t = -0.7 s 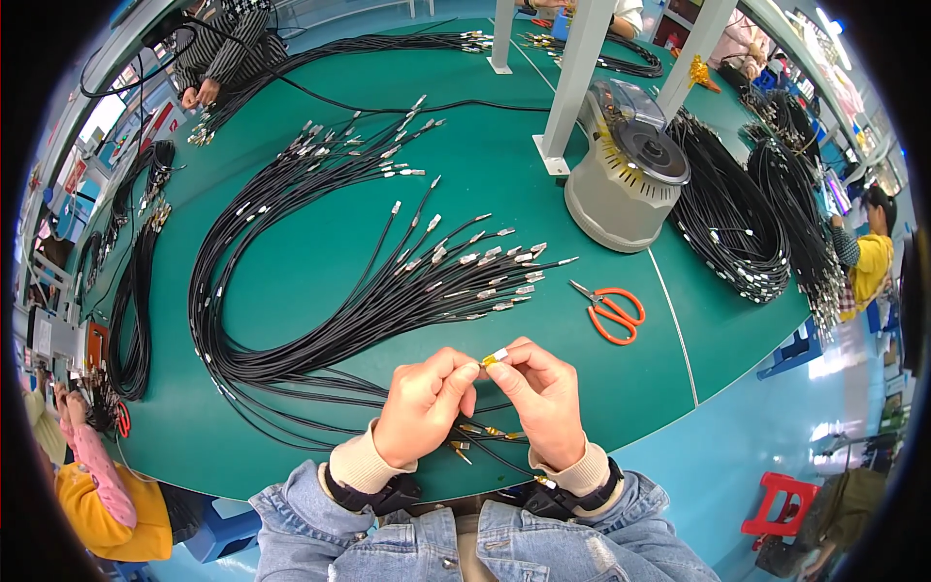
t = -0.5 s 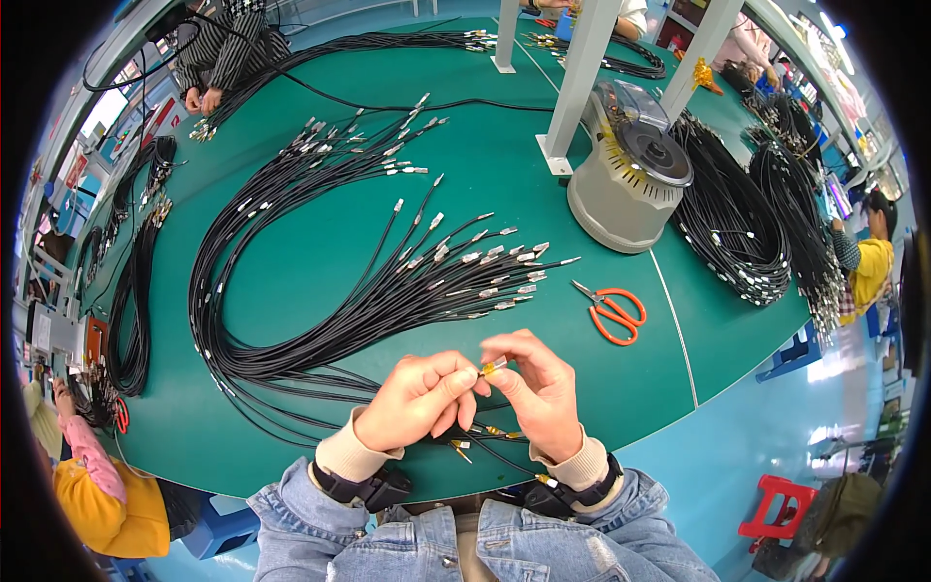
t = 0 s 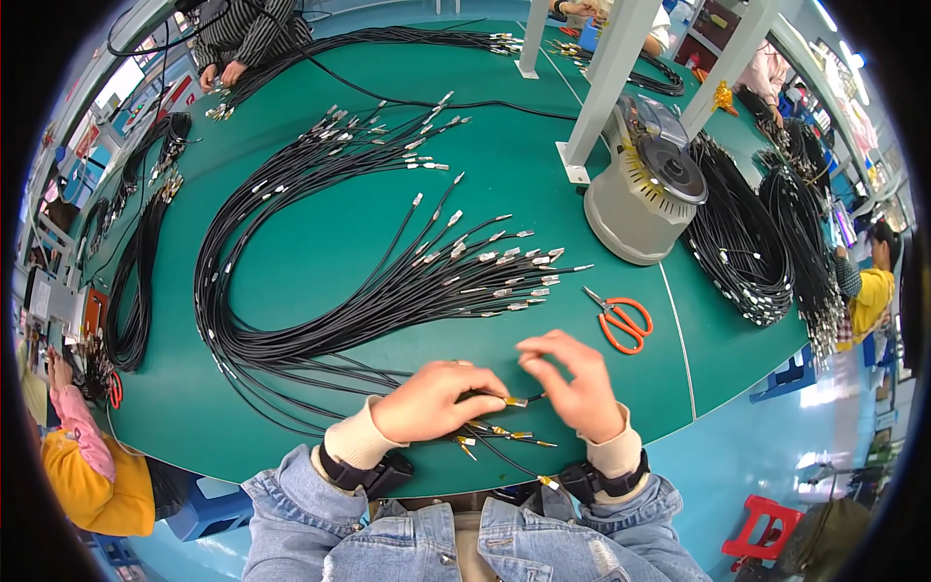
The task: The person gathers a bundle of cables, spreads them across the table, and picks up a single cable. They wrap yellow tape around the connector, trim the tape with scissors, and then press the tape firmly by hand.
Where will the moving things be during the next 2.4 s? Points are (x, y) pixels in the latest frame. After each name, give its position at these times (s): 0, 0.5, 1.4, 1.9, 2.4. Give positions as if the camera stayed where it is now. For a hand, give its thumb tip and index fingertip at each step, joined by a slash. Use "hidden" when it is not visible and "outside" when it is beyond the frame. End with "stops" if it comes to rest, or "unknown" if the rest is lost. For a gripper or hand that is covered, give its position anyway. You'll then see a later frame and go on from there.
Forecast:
strip of yellow tape: hidden hidden hidden (649, 190) (604, 306)
left hand: (499, 400)/(498, 400) (448, 323)/(446, 317) (510, 386)/(507, 379) stops
right hand: (530, 365)/(525, 352) (569, 339)/(562, 331) (628, 283)/(619, 271) (659, 193)/(654, 203) (613, 309)/(616, 320)

